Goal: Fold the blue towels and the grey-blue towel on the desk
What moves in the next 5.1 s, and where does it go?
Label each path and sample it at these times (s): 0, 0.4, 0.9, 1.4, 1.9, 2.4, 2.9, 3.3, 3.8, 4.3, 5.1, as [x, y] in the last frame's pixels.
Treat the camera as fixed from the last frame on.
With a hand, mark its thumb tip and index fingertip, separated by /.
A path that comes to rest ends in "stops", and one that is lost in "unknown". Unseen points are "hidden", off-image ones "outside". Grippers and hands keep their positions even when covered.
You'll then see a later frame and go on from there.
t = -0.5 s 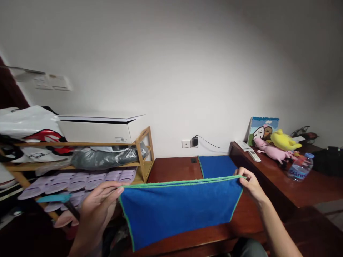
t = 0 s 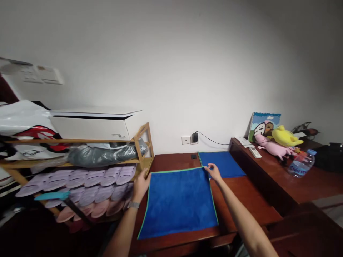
blue towel with green trim: [178, 201] [179, 205] [175, 209] [176, 205] [178, 203] [178, 202] [178, 202] [178, 202] [178, 202] [177, 205] [177, 199]
left hand: [152, 173]/[152, 172] [163, 214]/[163, 202] [165, 207]/[166, 201] [158, 222]/[154, 211] [168, 207]/[167, 195] [185, 190]/[186, 182] [168, 182]/[167, 176] [182, 184]/[183, 177] [183, 194]/[184, 185] [159, 210]/[158, 199] [165, 218]/[162, 205]

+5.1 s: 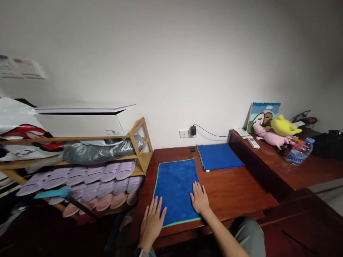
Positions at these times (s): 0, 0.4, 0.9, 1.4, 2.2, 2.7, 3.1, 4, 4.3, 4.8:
blue towel with green trim: [177, 191] [177, 193] [177, 193] [177, 193] [177, 193] [177, 193] [177, 193] [171, 198] [177, 190] [182, 194]
left hand: [165, 209]/[163, 197] [161, 217]/[159, 202] [175, 204]/[173, 193] [164, 210]/[163, 198] [163, 192]/[162, 184] [177, 179]/[177, 171] [161, 174]/[160, 168] [175, 223]/[182, 209] [158, 205]/[164, 197] [148, 189]/[148, 187]
right hand: [191, 194]/[193, 184] [191, 206]/[193, 193] [191, 206]/[193, 194] [188, 186]/[190, 178] [187, 178]/[190, 171] [187, 169]/[189, 163] [187, 169]/[189, 163] [202, 181]/[200, 177] [211, 195]/[205, 190] [231, 175]/[226, 174]

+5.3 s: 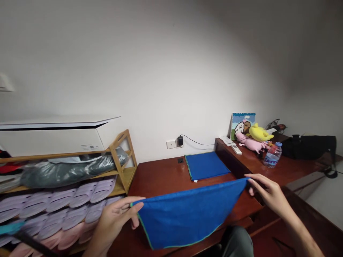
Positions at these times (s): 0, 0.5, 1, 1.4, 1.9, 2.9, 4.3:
blue towel with green trim: [190, 213] [207, 183] [204, 151] [204, 166] [207, 167] [203, 173] [202, 197]
right hand: [250, 181]/[244, 177] [236, 152]/[236, 154] [228, 150]/[225, 149] [230, 170]/[226, 170] [232, 171]/[229, 170] [228, 181]/[223, 180] [220, 221]/[213, 208]

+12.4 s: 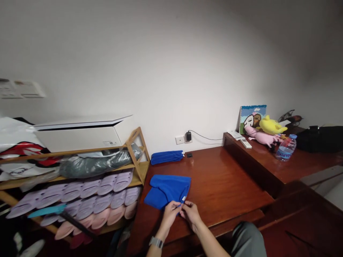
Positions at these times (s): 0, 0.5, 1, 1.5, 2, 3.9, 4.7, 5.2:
plain bright blue towel: [168, 191] [171, 195] [191, 190] [191, 175] [188, 156] [193, 200] stops
left hand: [183, 203]/[182, 206] [185, 203]/[184, 204] [145, 165]/[144, 165] [132, 163]/[130, 165] unknown

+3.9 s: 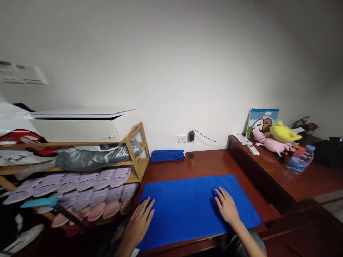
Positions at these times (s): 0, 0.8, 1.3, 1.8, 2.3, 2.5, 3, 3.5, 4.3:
left hand: [156, 206]/[159, 196] [155, 192]/[153, 184] stops
right hand: [215, 198]/[214, 190] [224, 180]/[226, 174] [202, 180]/[204, 173] [216, 181]/[219, 175] [228, 178]/[230, 174] [205, 178]/[207, 171] [215, 181]/[217, 175] [229, 178]/[232, 173] [214, 181]/[216, 175]

